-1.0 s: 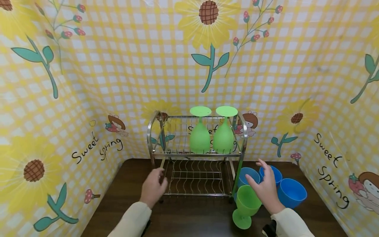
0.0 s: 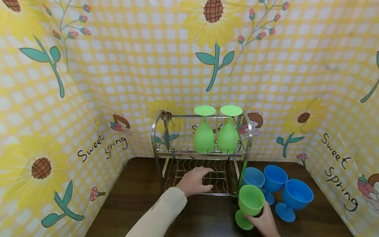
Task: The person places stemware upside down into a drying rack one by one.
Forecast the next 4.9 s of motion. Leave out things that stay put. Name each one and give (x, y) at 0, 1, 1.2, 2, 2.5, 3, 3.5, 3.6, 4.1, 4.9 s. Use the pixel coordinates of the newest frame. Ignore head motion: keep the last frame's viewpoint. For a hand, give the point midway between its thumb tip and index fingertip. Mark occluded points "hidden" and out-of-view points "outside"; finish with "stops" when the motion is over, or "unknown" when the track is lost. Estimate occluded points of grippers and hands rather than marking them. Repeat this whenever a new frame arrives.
green plastic goblet: (249, 206) (223, 193) (222, 191) (218, 190) (219, 188) (224, 186) (227, 182) (227, 182) (225, 170) (194, 139)
left hand: (206, 177) (215, 183) (213, 184) (201, 188) (200, 188) (203, 187) (205, 189) (206, 190) (196, 177) (153, 159)
right hand: (241, 201) (214, 190) (213, 188) (225, 184) (226, 192) (223, 190) (222, 177) (223, 177) (219, 165) (186, 136)

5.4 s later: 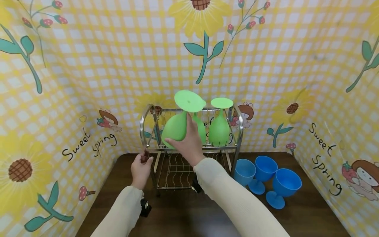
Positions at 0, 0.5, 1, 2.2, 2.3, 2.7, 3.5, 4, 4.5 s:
right hand: (171, 124) (170, 121) (165, 122) (167, 126) (167, 126) (168, 125) (186, 138) (254, 147) (301, 168)

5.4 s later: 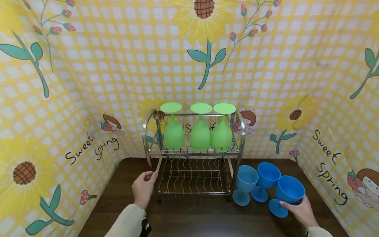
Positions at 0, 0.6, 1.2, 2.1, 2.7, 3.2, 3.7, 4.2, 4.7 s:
blue plastic goblet: (288, 194) (292, 197) (276, 197) (223, 194) (209, 190) (207, 185) (206, 178) (212, 180) (213, 184)
left hand: (151, 172) (182, 182) (212, 189) (210, 187) (196, 184) (193, 181) (190, 177) (193, 181) (195, 189)
right hand: (282, 192) (288, 194) (269, 196) (213, 193) (199, 189) (200, 186) (210, 182) (213, 177) (214, 176)

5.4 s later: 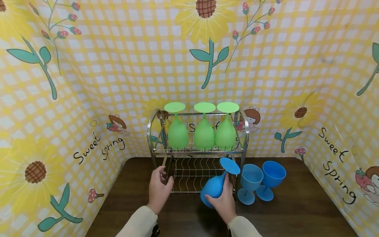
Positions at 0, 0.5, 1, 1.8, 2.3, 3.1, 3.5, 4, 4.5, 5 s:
blue plastic goblet: (217, 186) (221, 176) (220, 172) (220, 177) stops
blue plastic goblet: (272, 178) (272, 178) (272, 178) (272, 178) (272, 178) (272, 178) (272, 178) (272, 178) (272, 177) (278, 185)
left hand: (163, 170) (149, 158) (151, 161) (151, 163) (151, 163) (151, 164) (149, 163) (157, 169) (192, 176) (213, 181)
right hand: (211, 180) (213, 173) (214, 173) (215, 177) (216, 176) (233, 185) (270, 184) (272, 177) (266, 174) (274, 181)

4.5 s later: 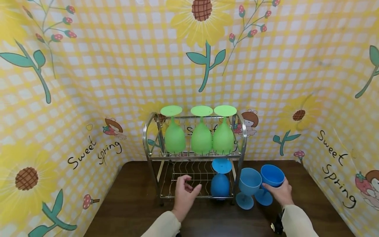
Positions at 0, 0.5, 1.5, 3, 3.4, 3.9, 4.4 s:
blue plastic goblet: (271, 181) (278, 189) (246, 208) (220, 189) (223, 194) (223, 195) (223, 198)
left hand: (189, 180) (211, 185) (227, 198) (202, 190) (205, 196) (208, 204) (203, 206)
right hand: (265, 178) (273, 185) (234, 205) (229, 192) (225, 192) (223, 190) (222, 193)

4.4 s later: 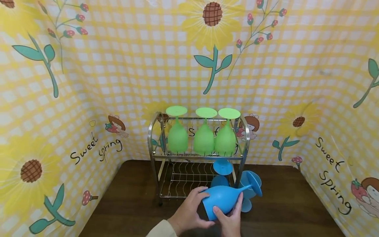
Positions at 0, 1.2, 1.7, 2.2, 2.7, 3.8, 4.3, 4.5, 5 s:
blue plastic goblet: (226, 198) (200, 194) (197, 187) (198, 182) stops
left hand: (205, 206) (149, 160) stops
right hand: (224, 194) (193, 194) (191, 188) (193, 182) (193, 182) (192, 182) (194, 185) (195, 184) (198, 185)

